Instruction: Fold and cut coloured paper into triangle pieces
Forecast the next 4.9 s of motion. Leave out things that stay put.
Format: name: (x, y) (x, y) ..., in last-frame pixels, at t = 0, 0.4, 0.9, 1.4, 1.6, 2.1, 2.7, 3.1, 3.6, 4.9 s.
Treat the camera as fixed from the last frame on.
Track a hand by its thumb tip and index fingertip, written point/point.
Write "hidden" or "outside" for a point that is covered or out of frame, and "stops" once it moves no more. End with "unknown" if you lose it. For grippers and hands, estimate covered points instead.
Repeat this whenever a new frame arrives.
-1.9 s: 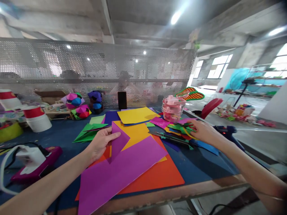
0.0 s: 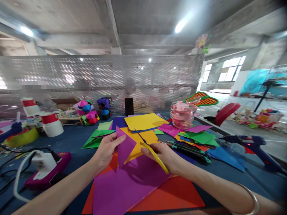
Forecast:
folded purple paper triangle: (125, 146) (126, 148) (129, 152) (130, 153) (130, 153) (130, 153) (129, 154) (129, 155) (128, 157) (130, 158)
yellow-handled scissors: (148, 148) (144, 151) (144, 154) stops
left hand: (129, 136)/(129, 135) (130, 139)/(130, 137) (134, 144)/(134, 140) (133, 144)/(134, 140) (134, 144)/(134, 141) (134, 144)/(134, 141) (129, 138)/(126, 141) (129, 139)/(123, 141) (131, 142)/(127, 142) (131, 140)/(129, 142)
right hand: (140, 150)/(152, 158) (139, 159)/(150, 158) (138, 162)/(150, 161) (139, 162)/(151, 163) (142, 159)/(150, 162) (143, 159)/(147, 163) (143, 158)/(150, 162) (141, 160)/(148, 158) (142, 160)/(147, 158) (147, 158)/(150, 163)

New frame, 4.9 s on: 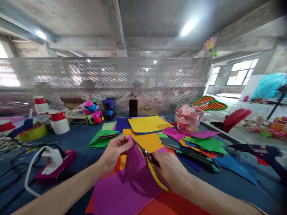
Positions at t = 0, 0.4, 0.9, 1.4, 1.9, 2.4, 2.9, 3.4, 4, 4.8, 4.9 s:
folded purple paper triangle: (134, 160) (132, 163) (131, 162) (132, 166) (131, 165) (132, 165) (132, 166) (131, 166) (132, 166) (134, 172) (134, 172)
yellow-handled scissors: (148, 158) (149, 160) (149, 163) (149, 162) (149, 162) (150, 162) (149, 163) (149, 163) (149, 163) stops
left hand: (136, 142)/(134, 144) (133, 140)/(127, 145) (132, 139)/(127, 145) (134, 142)/(130, 147) (132, 140)/(128, 146) (132, 140)/(128, 147) (133, 141)/(128, 147) (133, 142)/(128, 147) (133, 142)/(127, 148) (137, 147)/(130, 152) (136, 147)/(130, 151)
right hand: (151, 161)/(153, 166) (145, 167)/(155, 172) (142, 172)/(148, 175) (148, 172)/(152, 173) (145, 169)/(146, 175) (146, 168)/(147, 175) (143, 167)/(148, 175) (144, 169)/(145, 175) (147, 170)/(152, 174) (143, 164)/(150, 174) (144, 167)/(149, 173)

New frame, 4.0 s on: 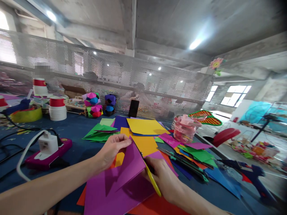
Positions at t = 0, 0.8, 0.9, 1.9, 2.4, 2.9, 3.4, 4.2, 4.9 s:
folded purple paper triangle: (131, 164) (133, 171) (133, 170) (134, 173) (135, 155) (142, 144) (139, 145) (133, 150) (127, 140)
yellow-handled scissors: (145, 164) (145, 164) (145, 162) (146, 162) (151, 149) (159, 143) (157, 143) (157, 145) (154, 151)
left hand: (135, 140)/(128, 145) (139, 146)/(131, 150) (138, 146)/(131, 149) (139, 147)/(131, 150) (134, 136)/(130, 139) (134, 138)/(127, 141) (130, 130)/(131, 136) (139, 148)/(138, 145) (143, 150)/(139, 153)
right hand: (143, 170)/(147, 175) (140, 164)/(145, 175) (141, 167)/(145, 174) (141, 168)/(143, 177) (148, 149)/(151, 167) (148, 148)/(153, 153) (147, 151)/(152, 154) (147, 151)/(153, 157) (143, 155)/(147, 163)

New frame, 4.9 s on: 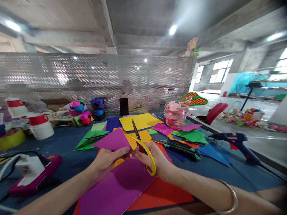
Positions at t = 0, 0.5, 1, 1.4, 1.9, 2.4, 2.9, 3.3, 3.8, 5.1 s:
folded purple paper triangle: (113, 142) (102, 133) (102, 134) (102, 134) (102, 134) (104, 134) (106, 136) (106, 137) (107, 137) (111, 141)
yellow-handled scissors: (141, 145) (138, 148) (134, 153) stops
left hand: (130, 148)/(129, 151) (119, 136)/(118, 137) (119, 138)/(120, 139) (118, 137)/(119, 137) (119, 137)/(119, 138) (120, 138)/(120, 138) (123, 140)/(122, 142) (123, 140)/(123, 141) (122, 141)/(123, 141) (125, 145)/(126, 146)
right hand: (130, 152)/(137, 159) (129, 160)/(136, 161) (127, 164)/(138, 166) (126, 165)/(140, 167) (127, 164)/(139, 167) (127, 161)/(138, 168) (127, 163)/(139, 168) (127, 162)/(138, 168) (127, 165)/(140, 169) (130, 163)/(136, 169)

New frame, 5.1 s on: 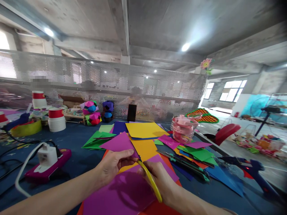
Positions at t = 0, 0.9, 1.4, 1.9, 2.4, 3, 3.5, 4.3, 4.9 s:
folded purple paper triangle: (121, 145) (123, 146) (120, 151) (120, 153) (120, 157) (121, 157) (120, 157) (121, 158) (121, 163)
yellow-handled scissors: (142, 163) (143, 162) (140, 165) (140, 165) (141, 169) (141, 169) (143, 169) (144, 170) (144, 172)
left hand: (133, 151)/(135, 152) (122, 137)/(123, 135) (126, 146)/(128, 145) (126, 147)/(127, 146) (127, 153)/(130, 149) (128, 153)/(130, 149) (128, 153)/(130, 149) (128, 149)/(129, 151) (131, 155)/(131, 157)
right hand: (136, 171)/(141, 178) (138, 170)/(143, 178) (137, 174)/(145, 182) (135, 175)/(148, 181) (133, 176)/(147, 183) (135, 174)/(146, 182) (135, 176)/(142, 183) (135, 177)/(147, 181) (136, 178)/(146, 181)

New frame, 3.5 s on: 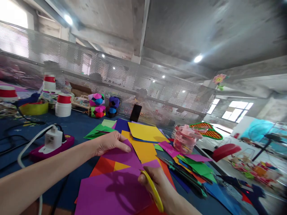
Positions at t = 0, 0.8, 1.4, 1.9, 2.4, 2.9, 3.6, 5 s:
folded purple paper triangle: (125, 155) (125, 155) (125, 160) (127, 159) (129, 156) (129, 156) (130, 158) (129, 160)
yellow-handled scissors: (144, 171) (144, 172) (144, 174) (147, 172) (146, 161) (144, 169) (142, 168) (141, 168)
left hand: (133, 152)/(135, 149) (133, 148)/(132, 151) (137, 154)/(135, 156) (137, 152)/(135, 155) (136, 148)/(134, 151) (136, 148)/(135, 151) (137, 152)/(136, 154) (136, 152)/(134, 155)
right hand: (136, 176)/(141, 185) (135, 177)/(146, 184) (135, 178)/(145, 183) (136, 175)/(146, 182) (137, 170)/(148, 175) (135, 175)/(149, 178) (141, 171)/(147, 176) (138, 173)/(145, 173)

